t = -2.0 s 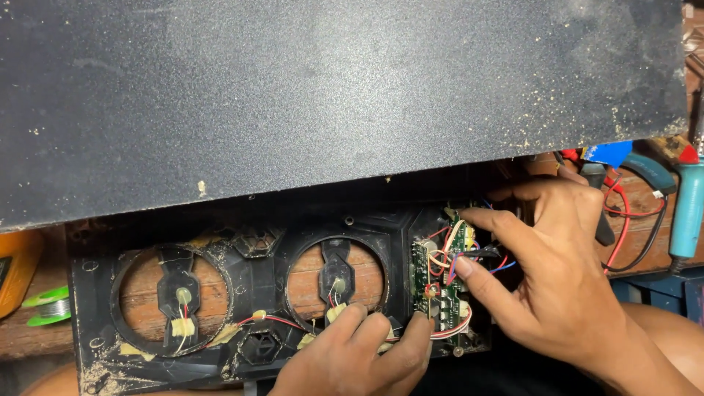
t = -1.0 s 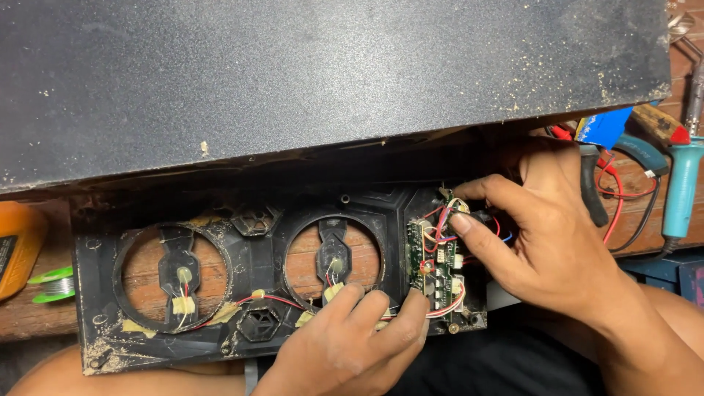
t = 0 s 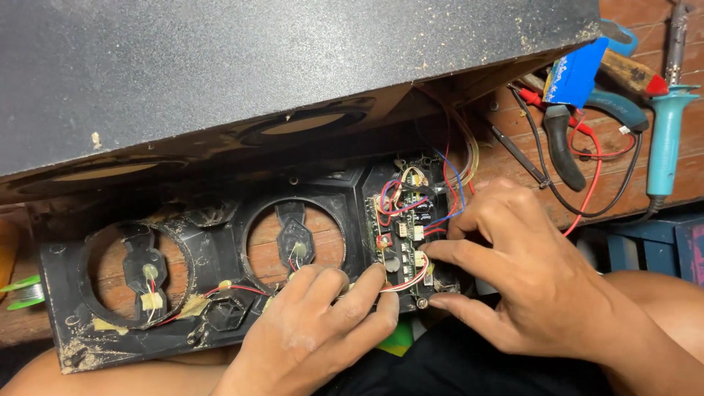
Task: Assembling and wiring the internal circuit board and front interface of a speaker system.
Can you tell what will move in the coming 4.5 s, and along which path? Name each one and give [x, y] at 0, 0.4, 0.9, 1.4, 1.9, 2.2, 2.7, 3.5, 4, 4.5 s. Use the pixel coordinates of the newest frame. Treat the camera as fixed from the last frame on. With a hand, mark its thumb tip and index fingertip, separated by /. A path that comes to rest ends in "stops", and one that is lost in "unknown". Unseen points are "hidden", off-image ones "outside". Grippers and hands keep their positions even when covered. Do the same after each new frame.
black plastic speaker front panel: [246, 267] [244, 268] [235, 274] [230, 274] [228, 269] [232, 269] [229, 272] [230, 280] [227, 275] [225, 271]
green circuit board with wires: [410, 235] [413, 237] [404, 237] [400, 231] [398, 228] [399, 230] [400, 237] [403, 243] [406, 241] [399, 232]
left hand: [363, 289]/[381, 296] [345, 293]/[388, 311] [365, 296]/[380, 305] [356, 285]/[362, 285] [355, 286]/[357, 280] [356, 286]/[356, 284] [344, 287]/[340, 302] [341, 293]/[345, 309] [350, 286]/[350, 302] [349, 283]/[348, 288]
right hand: [428, 301]/[429, 249] [441, 283]/[442, 257] [412, 288]/[402, 263] [418, 287]/[404, 261] [422, 287]/[405, 262] [410, 288]/[397, 261] [427, 263]/[437, 226] [414, 246]/[400, 188] [415, 245]/[404, 202] [412, 233]/[401, 188]

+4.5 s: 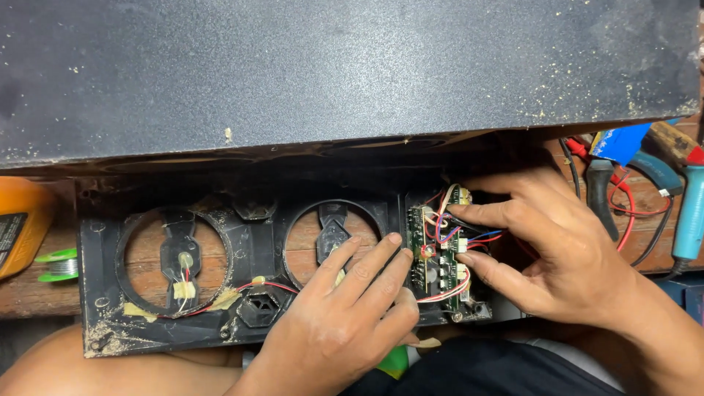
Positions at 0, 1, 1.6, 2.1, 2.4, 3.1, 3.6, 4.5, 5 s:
green circuit board with wires: [450, 252] [457, 248] [452, 249] [449, 250] [450, 250] [451, 251] [455, 246] [453, 245] [465, 262]
right hand: [465, 255]/[460, 211] [470, 258]/[474, 218] [466, 259]/[466, 222] [467, 256]/[467, 218] [466, 259]/[470, 216] [470, 260]/[471, 222] [472, 256]/[478, 217] [469, 254]/[480, 218] [480, 275]/[498, 248]

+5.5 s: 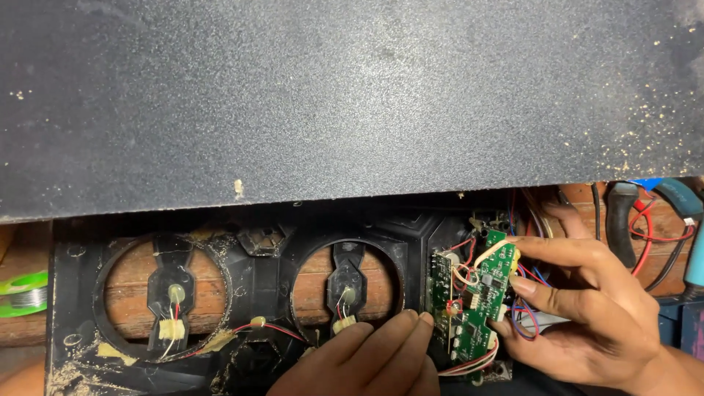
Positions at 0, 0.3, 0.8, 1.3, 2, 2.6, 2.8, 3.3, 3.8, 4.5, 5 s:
black plastic speaker front panel: [282, 304] [281, 305] [287, 308] [326, 320] [364, 350] [314, 343] [302, 344] [272, 328] [267, 316] [262, 322] [262, 340]
green circuit board with wires: [484, 305] [483, 307] [485, 318] [519, 327] [562, 355] [489, 322] [478, 315] [466, 306] [456, 301] [462, 299] [480, 311]
left hand: [429, 365]/[420, 361] [424, 368]/[421, 360] [425, 359]/[424, 358] outside/[434, 369] outside outside outside [406, 362]/[430, 378] [426, 368]/[469, 364] [465, 373]/[489, 336] [434, 379]/[499, 364]
right hand: [492, 317]/[521, 286] [499, 318]/[517, 285] [494, 324]/[519, 277] [503, 328]/[587, 220] [542, 348]/[608, 229] [492, 325]/[516, 233] [483, 316]/[496, 234] [476, 311]/[468, 252] [466, 307]/[464, 259] [477, 310]/[465, 248] outside/[542, 371]

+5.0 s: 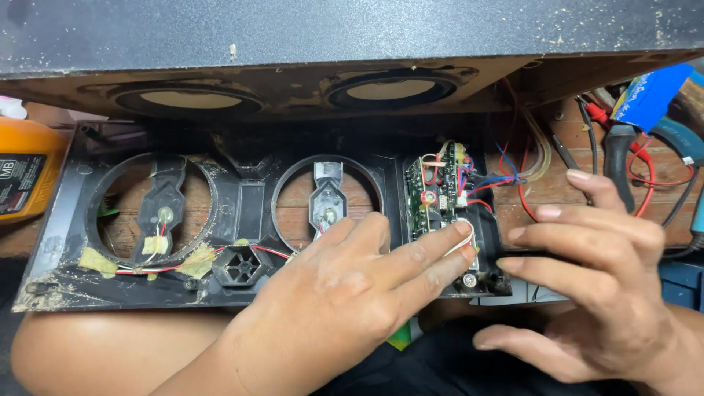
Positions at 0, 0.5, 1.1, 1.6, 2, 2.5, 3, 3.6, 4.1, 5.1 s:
left hand: [413, 263]/[468, 247] [423, 291]/[494, 253] [436, 278]/[483, 255] [431, 275]/[484, 249] [410, 292]/[485, 247] [412, 307]/[488, 245] [418, 314]/[491, 249] [418, 317]/[491, 249] [423, 320]/[489, 251] [420, 283]/[480, 255]
right hand: [475, 341]/[511, 264] [502, 292]/[493, 274] [491, 288]/[488, 280] [490, 294]/[490, 282] [492, 293]/[490, 279] [498, 289]/[492, 278] [497, 289]/[494, 281] [497, 292]/[494, 286] [498, 290]/[491, 281] [483, 286]/[483, 279]

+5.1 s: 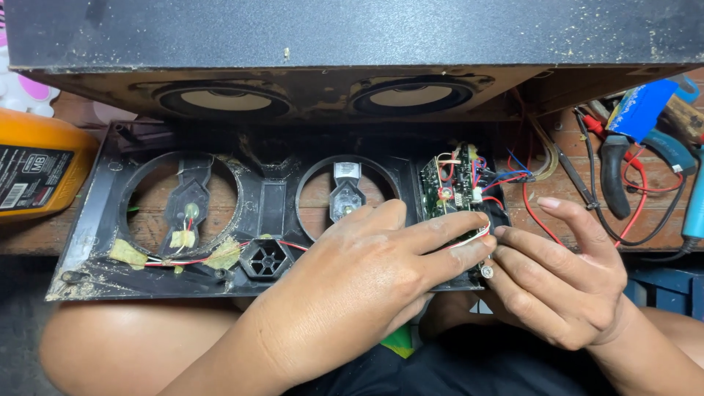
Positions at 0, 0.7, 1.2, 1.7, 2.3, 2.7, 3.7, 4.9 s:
black plastic speaker front panel: [286, 212] [277, 209] [269, 215] [275, 220] [287, 225] [292, 225] [303, 222] [307, 203]
green circuit board with wires: [468, 199] [473, 189] [483, 191] [483, 191] [472, 191] [471, 192] [467, 201] [468, 194]
left hand: [431, 272]/[489, 243] [423, 239]/[451, 212] [403, 258]/[401, 247] [413, 282]/[401, 276] [409, 292]/[389, 292] [417, 293]/[392, 291] [405, 289]/[375, 298] [426, 270]/[428, 266]
right hand: [491, 274]/[489, 270] [474, 266]/[515, 242] [491, 256]/[543, 231] [489, 294]/[512, 222] [488, 249]/[497, 241] [480, 245]/[496, 250] [503, 227]/[512, 237] [481, 237]/[465, 221]

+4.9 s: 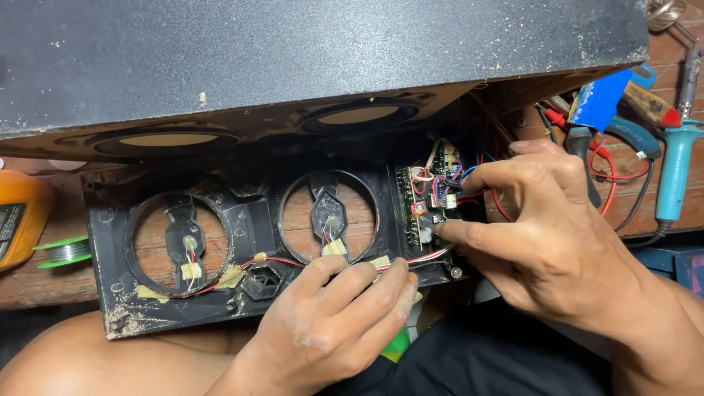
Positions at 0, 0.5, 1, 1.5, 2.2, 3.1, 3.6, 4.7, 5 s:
left hand: [407, 290]/[409, 284] [399, 279]/[406, 277] [396, 272]/[409, 274] [399, 274]/[421, 268] [412, 284]/[428, 257] [432, 301]/[436, 254] [403, 272]/[431, 253] [403, 282]/[434, 257] [405, 280]/[436, 256]
right hand: [461, 248]/[444, 233] [475, 222]/[438, 228] [481, 234]/[441, 231] [486, 226]/[438, 221] [459, 232]/[493, 218] [483, 270]/[484, 259] [465, 318]/[442, 293] [462, 284]/[436, 273] [463, 284]/[438, 269]

